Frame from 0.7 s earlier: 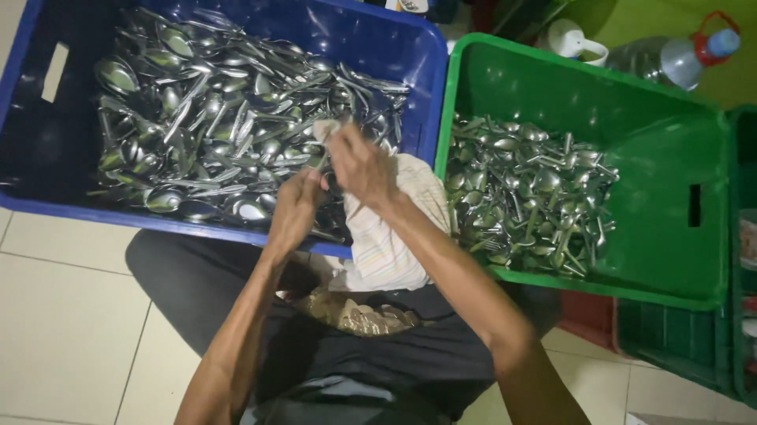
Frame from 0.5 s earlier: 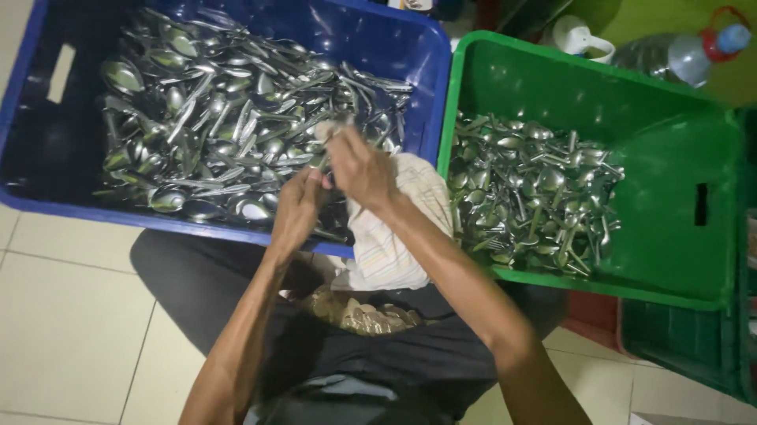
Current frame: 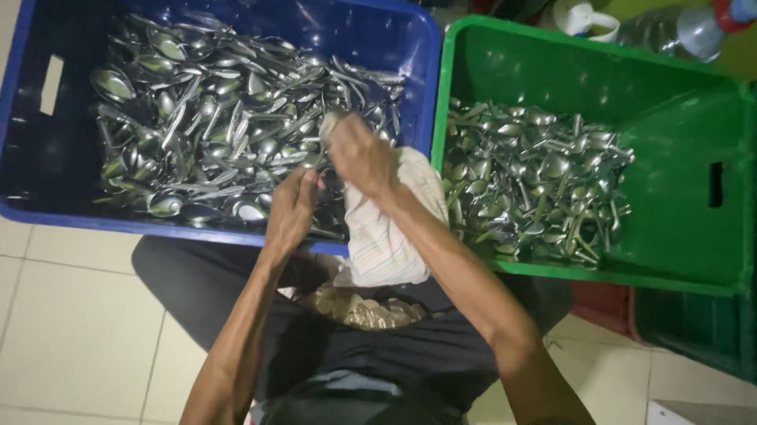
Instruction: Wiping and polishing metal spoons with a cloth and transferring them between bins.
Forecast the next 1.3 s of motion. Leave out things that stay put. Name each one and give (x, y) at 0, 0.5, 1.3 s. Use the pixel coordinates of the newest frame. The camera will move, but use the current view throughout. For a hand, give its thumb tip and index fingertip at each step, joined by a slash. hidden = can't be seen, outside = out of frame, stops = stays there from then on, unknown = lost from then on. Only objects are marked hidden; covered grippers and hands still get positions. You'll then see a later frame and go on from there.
right hand: (338, 134)/(340, 135) (359, 112)/(355, 99) (323, 136)/(317, 135)

